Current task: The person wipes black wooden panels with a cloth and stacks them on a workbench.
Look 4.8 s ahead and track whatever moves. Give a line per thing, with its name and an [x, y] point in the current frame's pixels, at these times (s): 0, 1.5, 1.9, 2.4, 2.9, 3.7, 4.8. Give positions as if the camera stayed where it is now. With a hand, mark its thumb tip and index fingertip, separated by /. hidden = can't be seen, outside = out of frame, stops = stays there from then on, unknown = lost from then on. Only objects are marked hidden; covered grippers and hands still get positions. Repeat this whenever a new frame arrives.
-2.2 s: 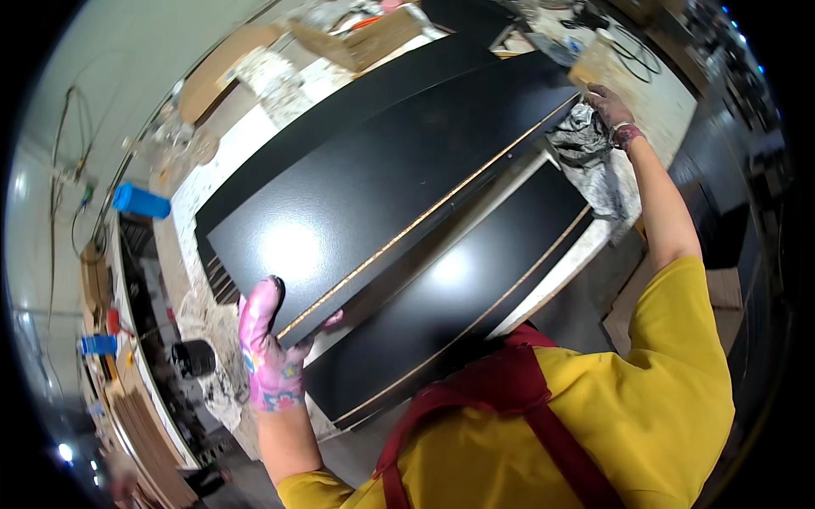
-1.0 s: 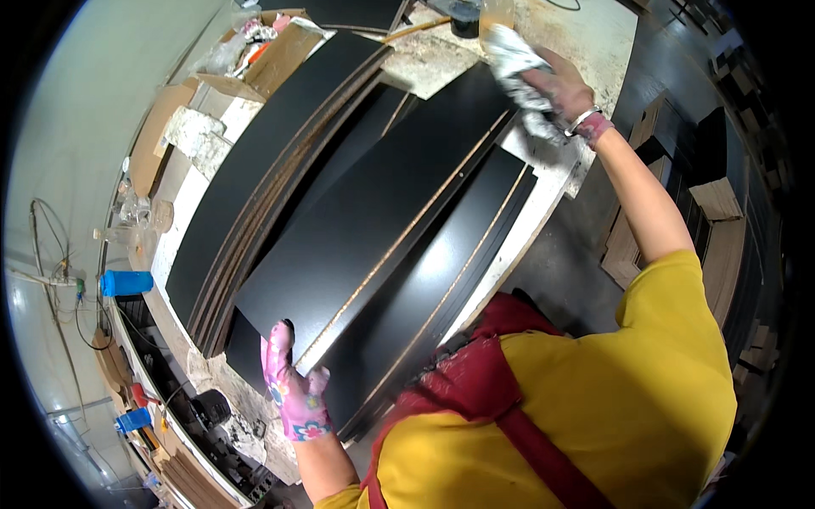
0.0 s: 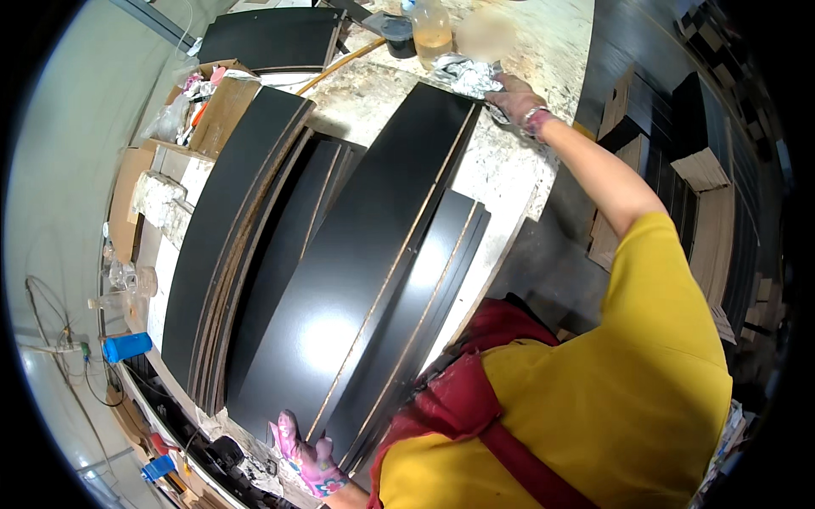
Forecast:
stained white cloth: [469, 76] [341, 122] [264, 221] [398, 135] [466, 151] [316, 386] [519, 112]
black wooden panel: [363, 255] [319, 284] [311, 307] [294, 301] [339, 334] [408, 246] [346, 292]
left hand: [307, 430]/[285, 412] [273, 441]/[252, 431] [283, 424]/[249, 403] [259, 429]/[251, 415] [291, 469]/[273, 459] [313, 471]/[313, 467] [270, 432]/[275, 418]
right hand: [480, 98]/[482, 82] [393, 101]/[363, 83] [319, 265]/[284, 249] [426, 183]/[410, 173] [448, 157]/[432, 150] [375, 366]/[341, 348] [536, 103]/[530, 98]

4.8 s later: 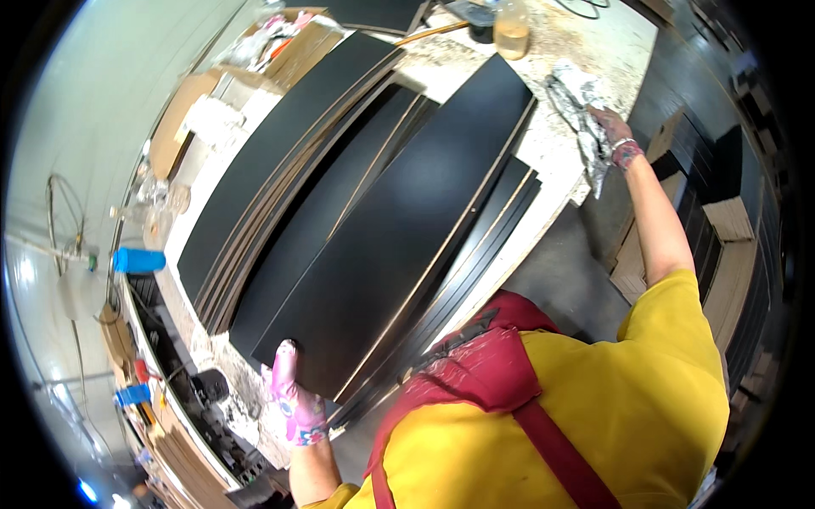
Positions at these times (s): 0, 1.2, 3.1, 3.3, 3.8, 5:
stained white cloth: [579, 115] [547, 91] stops
black wooden panel: [401, 223] [403, 269] [381, 309] [386, 286] [398, 268] [386, 263]
small metal scraper: hidden hidden [359, 233] [391, 151] [414, 132] [440, 109]
left hand: [280, 349]/[288, 338] [333, 389]/[334, 376] [301, 410]/[286, 391] [305, 405]/[294, 386] [303, 414]/[294, 397] [293, 406]/[289, 396]
right hand: [595, 109]/[590, 106] [260, 399]/[259, 395] [378, 241]/[363, 234] [397, 173]/[396, 151] [427, 143]/[408, 127] [449, 119]/[440, 103]

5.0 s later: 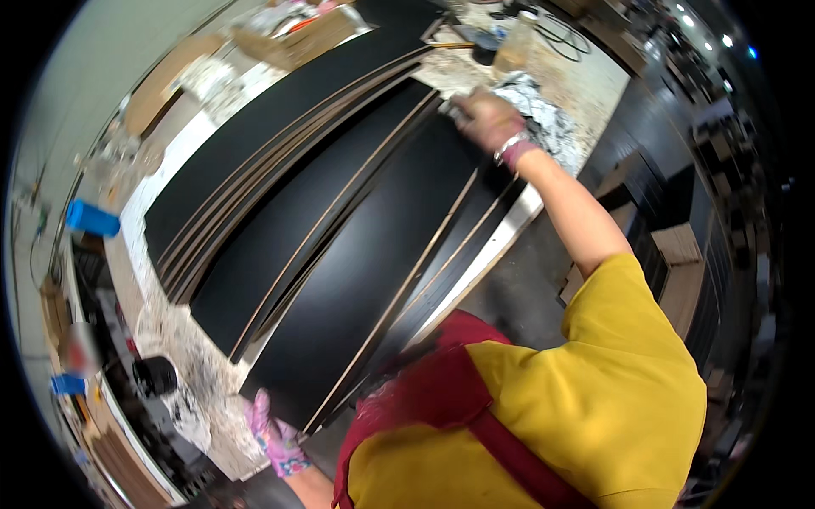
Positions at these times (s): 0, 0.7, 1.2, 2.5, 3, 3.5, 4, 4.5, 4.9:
stained white cloth: [541, 115] [541, 115] [541, 115] [541, 115] [541, 115] [541, 115] [541, 115] [547, 132] [385, 156]
black wooden panel: [369, 248] [384, 269] [367, 293] [402, 263] stops
black wooden panel: [261, 127] [261, 127] [261, 127] [261, 127] [261, 127] [276, 113] [360, 164] [358, 189] [395, 139]
small metal scraper: [450, 108] [504, 114] [463, 112] [212, 402] stops
left hand: [260, 397]/[252, 386] [265, 373]/[252, 379] [261, 390]/[252, 380] [227, 373]/[225, 359] [145, 298]/[140, 289] [132, 246]/[135, 247] [192, 297]/[191, 301] [203, 271]/[199, 260] [236, 250]/[238, 237]
right hand: [461, 115]/[456, 100] [504, 119]/[500, 114] [475, 129]/[468, 114] [224, 364]/[195, 346] [433, 39]/[451, 31] [421, 36]/[423, 27] [521, 96]/[518, 81] [550, 120]/[557, 109] [414, 204]/[393, 177]

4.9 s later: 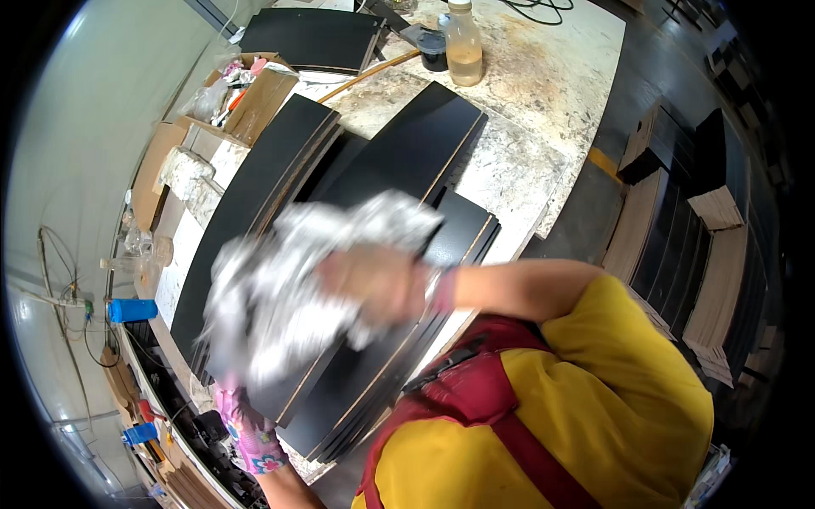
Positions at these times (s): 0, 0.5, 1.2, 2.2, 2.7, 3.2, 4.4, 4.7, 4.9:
stained white cloth: [299, 280] [350, 217] [521, 100] [367, 279] [539, 151] [542, 108] [546, 155] [510, 166] [502, 187]
black wooden panel: [369, 185] [353, 257] [360, 242] [363, 238] [363, 281] [383, 315] [346, 354] [349, 342] [359, 325]
left hand: [228, 350]/[232, 333] [233, 365]/[242, 353] [241, 361]/[247, 348] [264, 321]/[266, 314] [239, 439]/[224, 416] [334, 441]/[334, 420] [266, 439]/[252, 427] [279, 435]/[258, 427] [276, 422]/[273, 414]
right hand: [354, 300]/[321, 286] [412, 233]/[373, 226] [535, 110]/[532, 99] [407, 282]/[396, 283] [559, 113]/[552, 101] [549, 87]/[541, 73] [513, 111]/[495, 100] [485, 142]/[477, 116] [475, 170]/[462, 142]

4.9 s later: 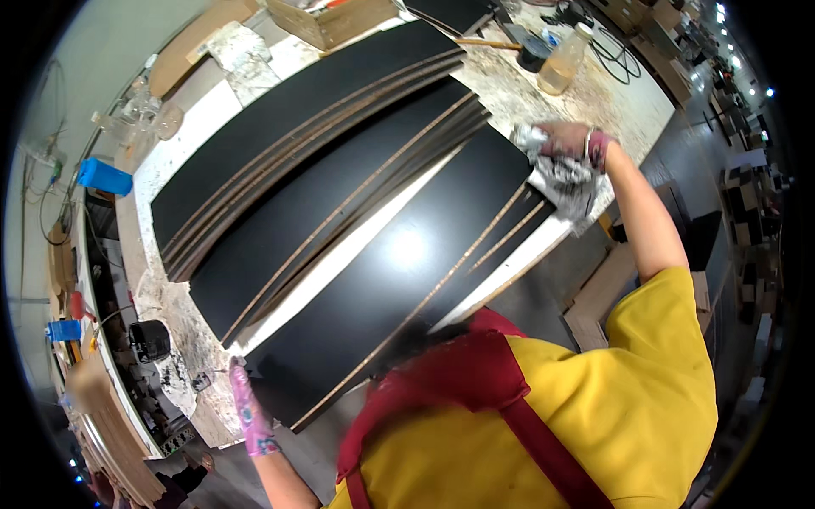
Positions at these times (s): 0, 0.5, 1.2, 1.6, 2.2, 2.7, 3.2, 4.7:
stained white cloth: [560, 176] [519, 96] [487, 94] [293, 109] [369, 93] [337, 202] [269, 333] [517, 129]
black wooden panel: [401, 261] [436, 281] stops
black wooden panel: [287, 112] [287, 112] [288, 152] [292, 236] [332, 251] [318, 282] [340, 241] [365, 273]
left hand: [238, 368]/[231, 358] [147, 327]/[144, 317] [144, 264]/[148, 249] [221, 360]/[206, 344] [220, 419]/[225, 404] [225, 436]/[210, 418] [226, 414]/[220, 396] [221, 417]/[216, 402]
right hand: [542, 154]/[532, 129] [531, 74]/[525, 51] [481, 60]/[483, 45] [325, 169]/[296, 141] [400, 120]/[379, 94] [387, 223]/[357, 188] [319, 354]/[273, 345] [516, 123]/[505, 99]

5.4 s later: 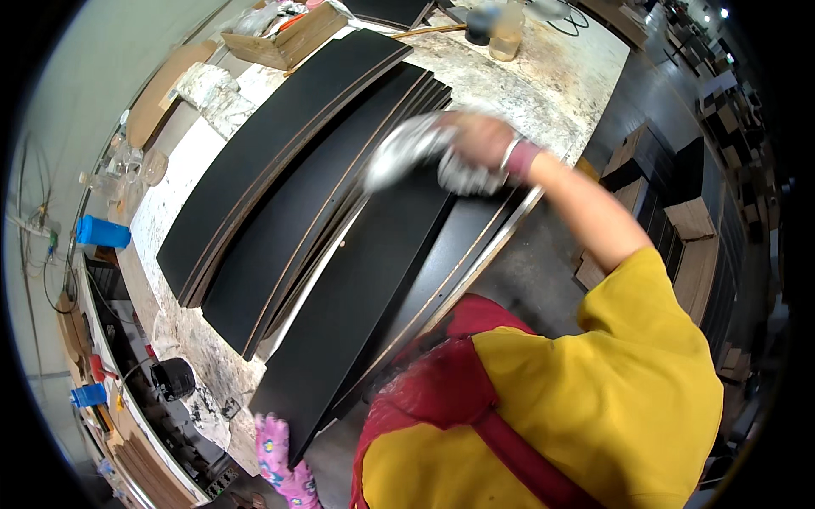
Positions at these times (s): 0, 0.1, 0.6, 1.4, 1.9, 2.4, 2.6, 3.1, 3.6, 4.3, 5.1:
stained white cloth: [427, 153] [514, 103] [499, 106] [544, 100] [509, 111] [572, 107] [592, 130] [567, 100] [567, 130] [463, 57] [522, 100]
black wooden panel: [357, 280] [373, 263] [350, 251] [378, 205] [386, 192] [413, 219] [410, 227] [392, 172] [415, 262] stops
black wooden panel: [261, 146] [261, 146] [261, 146] [261, 146] [261, 146] [261, 146] [261, 146] [261, 146] [261, 146] [274, 141] [345, 167]
left hand: [297, 445]/[281, 422] [280, 457]/[262, 429] [220, 445]/[207, 424] [301, 285]/[324, 258] [298, 269]/[316, 250] [348, 289]/[351, 263] [339, 281]/[344, 254] [254, 235]/[234, 223] [276, 368]/[250, 368] [157, 279]/[164, 276] [202, 307]/[183, 286]
right hand: [459, 151]/[440, 144] [516, 93]/[513, 75] [486, 92]/[473, 74] [541, 76]/[532, 57] [504, 123]/[495, 107] [568, 101]/[570, 84] [589, 118]/[585, 100] [554, 68]/[544, 60] [548, 118]/[537, 109] [435, 43]/[429, 45] [512, 58]/[501, 65]

